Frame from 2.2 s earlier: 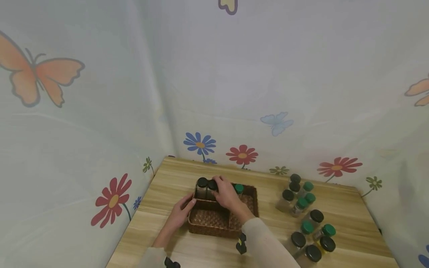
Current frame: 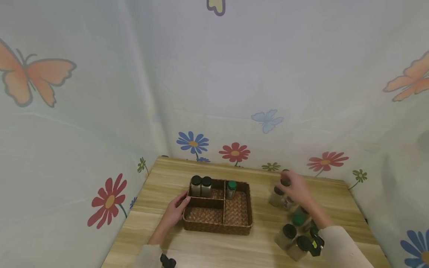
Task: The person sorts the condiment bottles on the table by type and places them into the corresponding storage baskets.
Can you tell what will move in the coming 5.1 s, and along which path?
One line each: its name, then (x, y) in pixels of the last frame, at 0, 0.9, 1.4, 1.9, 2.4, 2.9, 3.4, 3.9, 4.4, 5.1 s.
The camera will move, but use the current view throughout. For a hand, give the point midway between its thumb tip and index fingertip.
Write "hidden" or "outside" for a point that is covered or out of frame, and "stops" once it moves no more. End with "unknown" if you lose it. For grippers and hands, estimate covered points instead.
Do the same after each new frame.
black-lidded spice jar: (276, 195) (277, 194) (276, 194) (273, 194) (256, 182) (235, 177) (221, 181) (218, 184) stops
right hand: (273, 178) (272, 188) (271, 188) (267, 188) (251, 176) (230, 172) (217, 174) (213, 179) stops

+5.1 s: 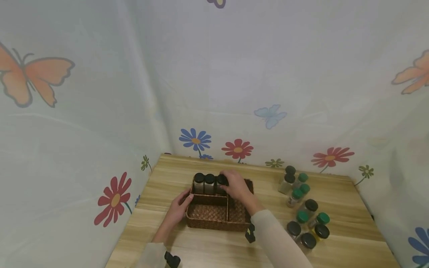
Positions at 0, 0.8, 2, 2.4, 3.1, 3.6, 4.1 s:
right hand: (215, 179) (215, 178) (291, 178) (298, 185) (290, 190) (288, 191) (287, 192)

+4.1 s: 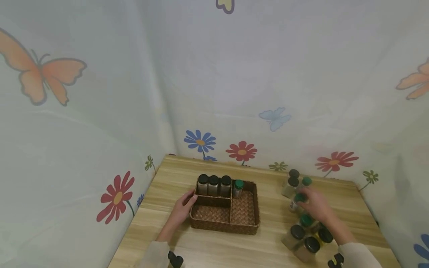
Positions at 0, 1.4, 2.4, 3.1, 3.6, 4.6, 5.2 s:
small green-lidded spice bottle: (298, 201) (274, 187) (249, 190) stops
right hand: (291, 195) (269, 181) (243, 185) (242, 185) (242, 186) (251, 183) (284, 179)

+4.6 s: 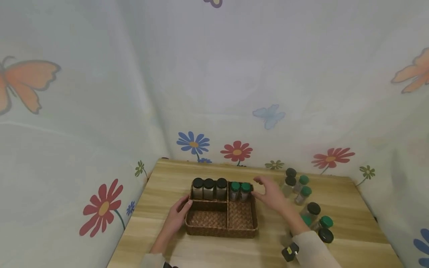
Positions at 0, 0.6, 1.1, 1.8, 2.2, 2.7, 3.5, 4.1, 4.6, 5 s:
small green-lidded spice bottle: (303, 195) (303, 195) (303, 195) (304, 195) (302, 195) (304, 196) (303, 196) (299, 190) (275, 188) (253, 192)
right hand: (248, 184) (282, 179) (305, 179) (301, 187) (299, 190) (298, 190) (298, 190) (293, 185) (272, 182) (250, 186)

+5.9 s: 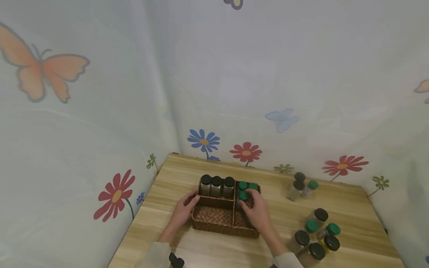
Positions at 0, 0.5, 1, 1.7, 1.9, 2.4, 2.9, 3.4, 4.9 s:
right hand: (238, 194) (237, 195) (236, 194) (236, 195) (236, 195) (236, 195) (251, 194) (289, 191) (309, 214)

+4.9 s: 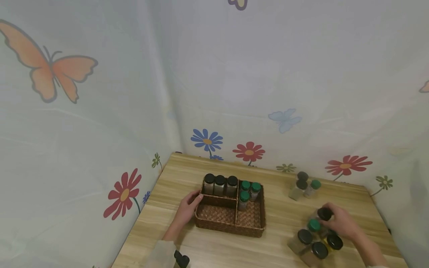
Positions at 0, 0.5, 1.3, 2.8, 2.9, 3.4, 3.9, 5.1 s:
black-lidded spice jar: (322, 217) (321, 208) (290, 192) (221, 184) (219, 184) (214, 186) (212, 185) (210, 187)
right hand: (312, 213) (313, 204) (285, 188) (217, 180) (215, 180) (210, 181) (207, 181) (205, 183)

